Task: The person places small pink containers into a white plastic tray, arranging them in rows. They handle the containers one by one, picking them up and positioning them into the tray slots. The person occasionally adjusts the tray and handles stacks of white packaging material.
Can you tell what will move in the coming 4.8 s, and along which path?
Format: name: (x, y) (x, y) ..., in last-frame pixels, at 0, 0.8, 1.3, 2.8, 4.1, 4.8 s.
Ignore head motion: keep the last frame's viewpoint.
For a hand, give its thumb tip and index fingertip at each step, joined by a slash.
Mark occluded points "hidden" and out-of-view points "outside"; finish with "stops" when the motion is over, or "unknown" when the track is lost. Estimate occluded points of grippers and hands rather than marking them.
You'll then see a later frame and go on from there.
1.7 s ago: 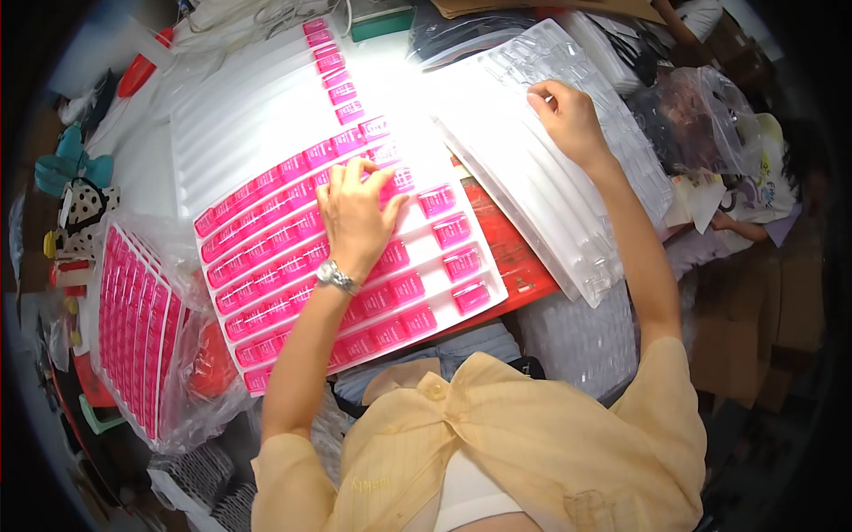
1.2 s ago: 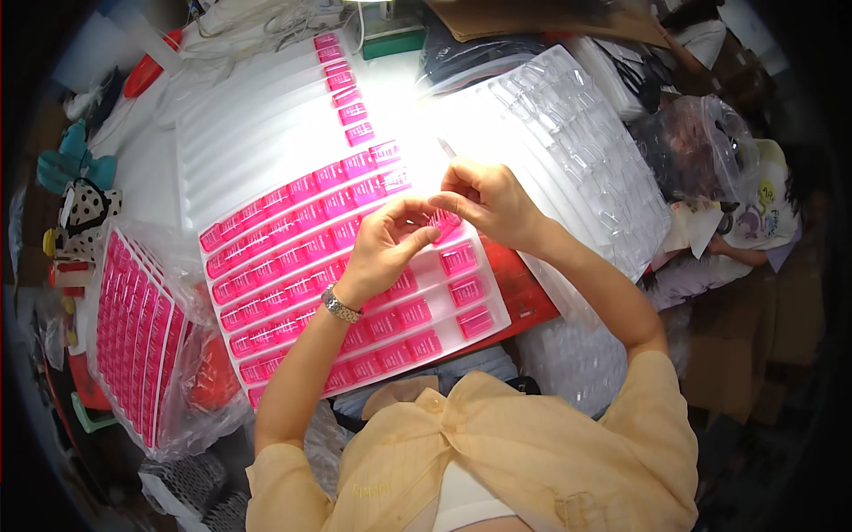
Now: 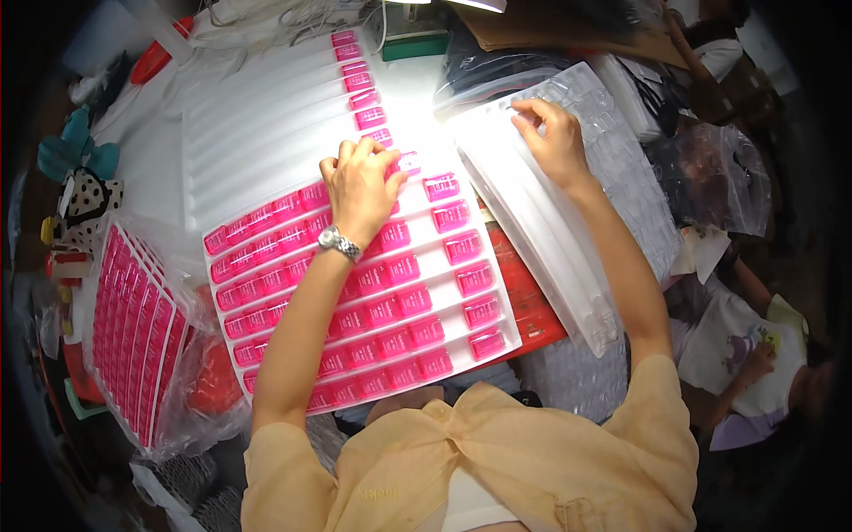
small pink container: (406, 164) (431, 161) stops
small pink container: hidden hidden hidden (383, 201) (409, 197) (409, 197)
small pink container: hidden hidden hidden (393, 237) (421, 226) (420, 227)
left hand: (403, 175)/(392, 158) (415, 168)/(398, 141) (404, 180)/(404, 167) (386, 211)/(378, 188) (426, 242)/(412, 219) (408, 257)/(395, 228)
right hand: (514, 121)/(516, 110) (553, 137)/(549, 122) (425, 170)/(416, 139) (458, 157)/(448, 141) (436, 222)/(428, 193) (547, 106)/(560, 85)

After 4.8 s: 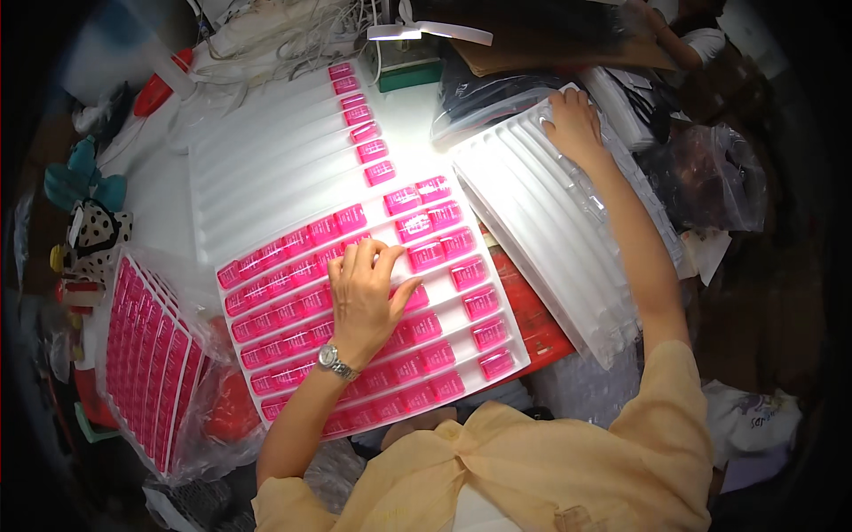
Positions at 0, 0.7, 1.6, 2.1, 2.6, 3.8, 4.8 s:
small pink container: hidden (414, 269) hidden hidden hidden hidden (440, 284)
small pink container: hidden hidden (398, 274) (421, 272) (407, 296) stops
small pink container: hidden (426, 324) (426, 324) (426, 324) (435, 319) (390, 330) (453, 313)
left hand: (417, 283)/(403, 256) (419, 286)/(410, 259) (406, 290)/(395, 270) (424, 282)/(412, 263) (439, 333)/(429, 309) (411, 322)/(398, 300) (414, 346)/(399, 320)
right hand: (544, 125)/(555, 102) (452, 246)/(456, 229) (440, 305)/(438, 283) (451, 272)/(456, 265) (471, 298)/(469, 289) (383, 305)/(395, 272) (472, 299)/(459, 274)

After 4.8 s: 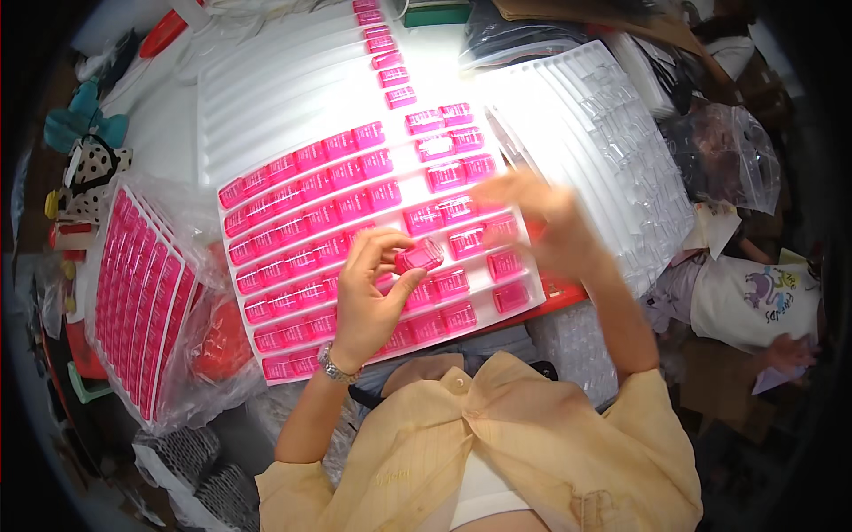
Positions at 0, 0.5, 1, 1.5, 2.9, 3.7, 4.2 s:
small pink container: (383, 196) (381, 194) (426, 219) (410, 185) stops
small pink container: (375, 162) (375, 162) (375, 162) (371, 164) hidden (399, 152) (399, 152)
small pink container: (369, 134) (369, 134) (369, 134) (369, 134) (419, 123) (391, 125) (391, 125)
small pink container: (339, 145) (339, 145) (339, 145) hidden hidden (347, 138) (375, 155)
left hand: (425, 272)/(410, 242) (383, 208)/(372, 181) (420, 236)/(414, 207) (382, 169)/(372, 151) (419, 141)/(411, 123) (345, 154)/(340, 130) (380, 174)/(361, 146)
right hand: (491, 222)/(481, 193) (593, 108)/(597, 96) (448, 213)/(454, 173) (600, 101)/(603, 97) (421, 130)/(417, 102) (502, 71)/(500, 57) (400, 107)/(406, 85)

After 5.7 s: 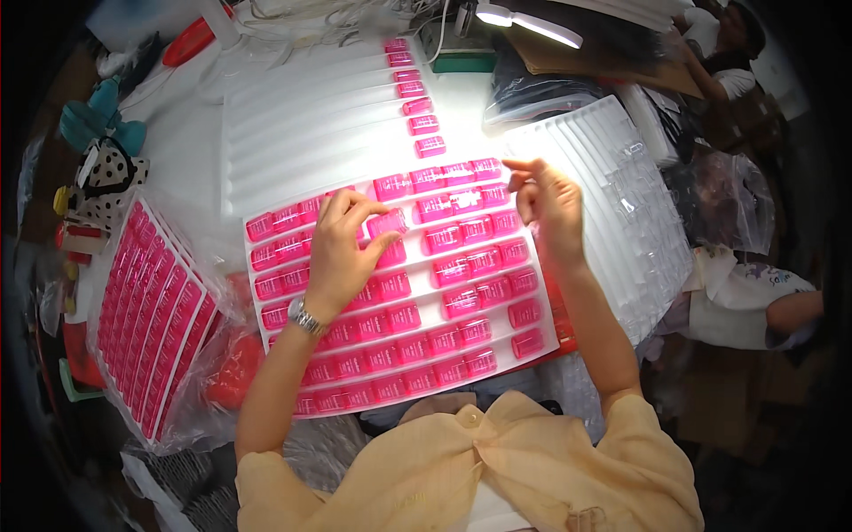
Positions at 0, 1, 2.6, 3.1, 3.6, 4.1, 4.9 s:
small pink container: (390, 253) (415, 273) (400, 249) stops
small pink container: (393, 286) hidden (402, 283) (415, 320) (415, 278) stops
small pink container: (403, 317) (403, 317) (403, 317) (404, 326) (404, 334) (405, 343) (426, 309)
left hand: (392, 231)/(379, 199) (411, 291)/(403, 264) (403, 296)/(400, 271) (426, 341)/(409, 307) (405, 330)/(392, 299) (408, 354)/(397, 335) (361, 310)/(353, 281)
right hand: (530, 166)/(503, 178) (428, 299)/(427, 223) (426, 248)/(424, 211) (463, 299)/(452, 293) (508, 249)/(506, 266) (389, 356)/(392, 294) (636, 199)/(636, 191)

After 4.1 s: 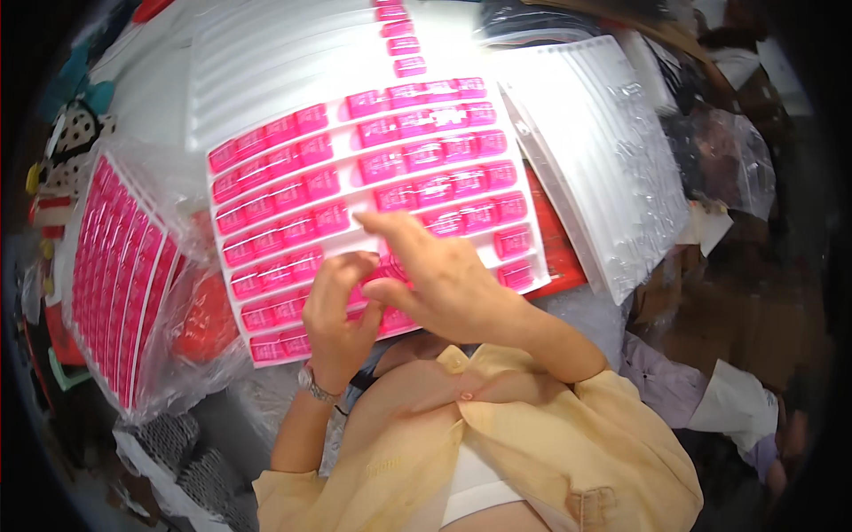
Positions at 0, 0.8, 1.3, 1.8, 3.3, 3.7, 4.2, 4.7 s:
small pink container: (383, 273) (408, 234) stops
small pink container: (330, 218) (331, 217) (337, 221) (406, 262) hidden (362, 210) stops
small pink container: (319, 184) (319, 184) (319, 184) (319, 184) (407, 209) (331, 178) (351, 176) (351, 176)
small pink container: (314, 149) (314, 149) (314, 149) (314, 149) (314, 149) (314, 149) (317, 151) (341, 148)
left hand: (387, 285)/(374, 261) (335, 237)/(326, 205) (362, 250)/(356, 222) (416, 283)/(397, 238) (402, 251)/(396, 196) (327, 194)/(322, 164) (320, 161)/(313, 134) (344, 169)/(339, 139)
right hand: (364, 285)/(367, 211) (639, 138)/(639, 131) (426, 210)/(435, 198) (414, 278)/(402, 225) (416, 236)/(407, 201) (607, 98)/(614, 82) (623, 90)/(627, 80) (371, 113)/(376, 124)

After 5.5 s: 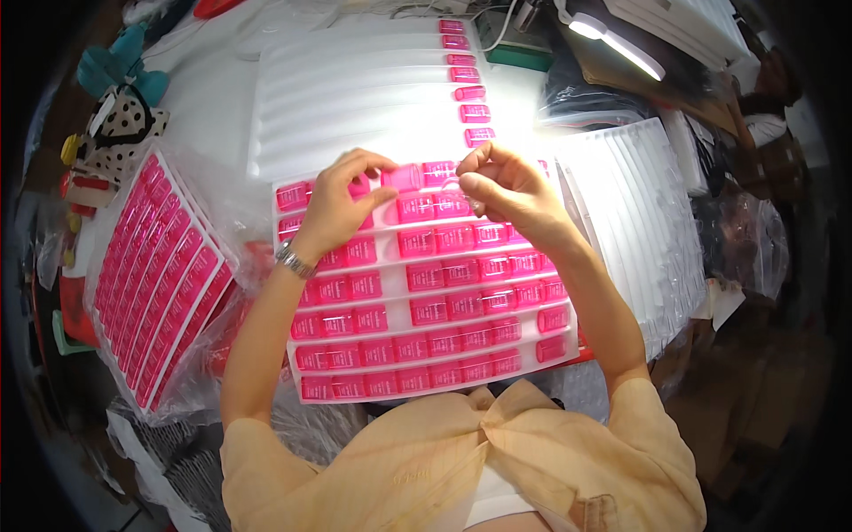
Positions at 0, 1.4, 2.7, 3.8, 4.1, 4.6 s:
small pink container: hidden hidden (344, 215) (367, 249) (374, 217) (374, 217)
small pink container: (361, 250) (361, 250) (361, 250) (375, 251) stops
small pink container: (365, 283) (365, 283) (365, 283) (365, 283) (377, 292) (399, 305)
left hand: (398, 199)/(395, 171) (378, 188)/(373, 167) (340, 230)/(333, 205) (370, 269)/(357, 239) (383, 269)/(380, 244) (405, 313)/(390, 284)
right hand: (463, 176)/(457, 176) (635, 127)/(642, 115) (659, 137)/(670, 133) (406, 256)/(397, 231) (483, 216)/(485, 197) (433, 278)/(441, 214)

